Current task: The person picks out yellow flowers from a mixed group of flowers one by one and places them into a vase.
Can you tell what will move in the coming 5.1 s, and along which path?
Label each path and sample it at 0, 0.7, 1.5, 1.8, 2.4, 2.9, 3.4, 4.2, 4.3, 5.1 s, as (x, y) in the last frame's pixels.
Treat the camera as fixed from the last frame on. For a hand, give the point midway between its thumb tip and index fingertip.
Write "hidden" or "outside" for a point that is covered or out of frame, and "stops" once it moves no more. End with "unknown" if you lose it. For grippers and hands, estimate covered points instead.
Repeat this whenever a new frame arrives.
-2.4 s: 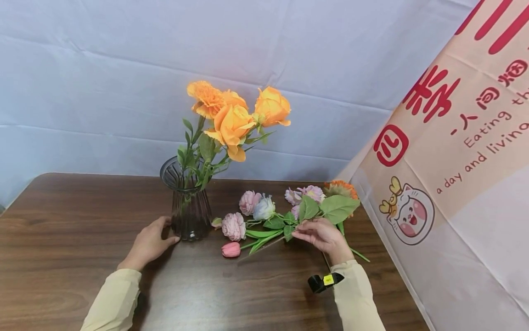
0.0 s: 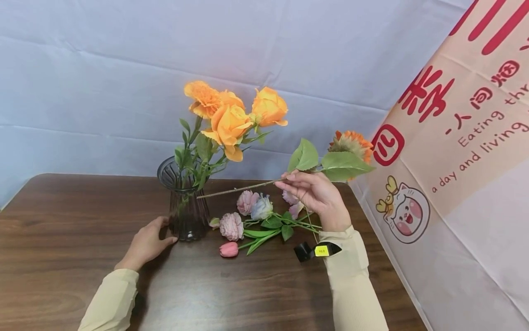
orange sunflower with green leaves: (340, 162) (337, 154) (336, 149) (333, 144) (323, 137) (310, 130) (301, 126) (291, 123) (289, 123) (279, 121)
right hand: (296, 175) (289, 165) (284, 161) (280, 158) (272, 156) (261, 155) (254, 155) (244, 155) (244, 155) (237, 156)

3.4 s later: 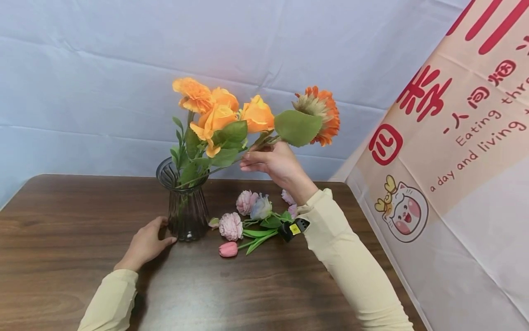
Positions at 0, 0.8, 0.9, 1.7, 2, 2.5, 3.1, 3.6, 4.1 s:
orange sunflower with green leaves: (299, 126) (289, 123) (287, 123) (277, 120) (278, 120) (276, 121) (258, 129) stops
right hand: (252, 154) (242, 155) (242, 155) (235, 156) (235, 156) (236, 157) (224, 164) stops

